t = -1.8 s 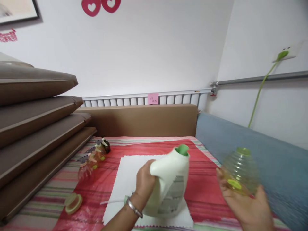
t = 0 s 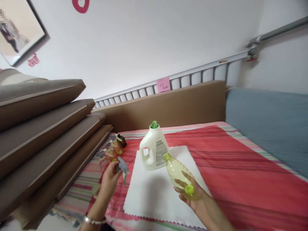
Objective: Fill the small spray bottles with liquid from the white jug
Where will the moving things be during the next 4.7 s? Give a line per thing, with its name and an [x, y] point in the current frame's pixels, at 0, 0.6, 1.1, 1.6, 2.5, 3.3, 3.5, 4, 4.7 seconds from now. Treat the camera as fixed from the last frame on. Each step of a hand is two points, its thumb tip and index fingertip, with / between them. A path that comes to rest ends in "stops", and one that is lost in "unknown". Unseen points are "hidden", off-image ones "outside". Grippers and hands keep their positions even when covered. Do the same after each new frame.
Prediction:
ribbed yellow-green spray bottle: [180, 176] [162, 188] [158, 190] [158, 188] [158, 180] [157, 184] [160, 184] [159, 182] [157, 186]
gray and green spray head with tube: [122, 167] [121, 168] [120, 168] [130, 169] [127, 166] [125, 169] [128, 170] [128, 171] [126, 168]
right hand: [196, 181]/[186, 174] [174, 189]/[169, 179] [173, 193]/[166, 182] [172, 191]/[166, 180] [172, 183]/[168, 174] [174, 180]/[164, 180] [174, 182]/[169, 173] [170, 185]/[170, 174] [173, 179]/[160, 186]

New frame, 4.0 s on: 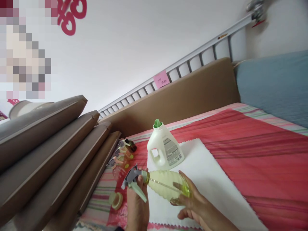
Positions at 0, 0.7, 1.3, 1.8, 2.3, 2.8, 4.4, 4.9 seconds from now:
ribbed yellow-green spray bottle: [167, 185] [167, 189] [165, 190] [165, 192] [164, 192] [166, 193] hidden hidden
right hand: [179, 187]/[181, 173] [183, 179]/[171, 189] [178, 183]/[173, 180] [176, 182]/[170, 184] [176, 187]/[173, 178] [177, 186]/[171, 183] unknown

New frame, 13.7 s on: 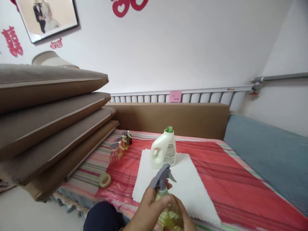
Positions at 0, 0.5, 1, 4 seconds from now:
white detergent jug with green spout: [165, 150] [165, 150] [165, 150] [195, 171]
ribbed yellow-green spray bottle: [168, 212] [169, 209] [172, 206] [156, 188]
gray and green spray head with tube: [162, 178] [151, 180] [156, 178] [144, 171]
left hand: [171, 197]/[169, 184] [159, 184]/[159, 183] [169, 190]/[162, 179] [158, 192]/[154, 179]
right hand: [167, 224]/[166, 195] [168, 219]/[171, 193] [170, 220]/[172, 193] [198, 163]/[206, 173]

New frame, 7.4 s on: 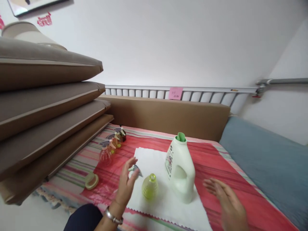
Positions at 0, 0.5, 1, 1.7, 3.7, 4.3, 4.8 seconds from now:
white detergent jug with green spout: [180, 168] [180, 168] [180, 168] [180, 168] [198, 211] [200, 209] [202, 206]
left hand: [137, 169]/[136, 160] [132, 155]/[133, 175] [138, 154]/[136, 176] [152, 179]/[145, 169] [159, 197]/[152, 179] stops
right hand: [213, 182]/[209, 179] [209, 176]/[204, 203] [213, 173]/[210, 202] [198, 177]/[195, 177] [200, 201]/[214, 220] unknown

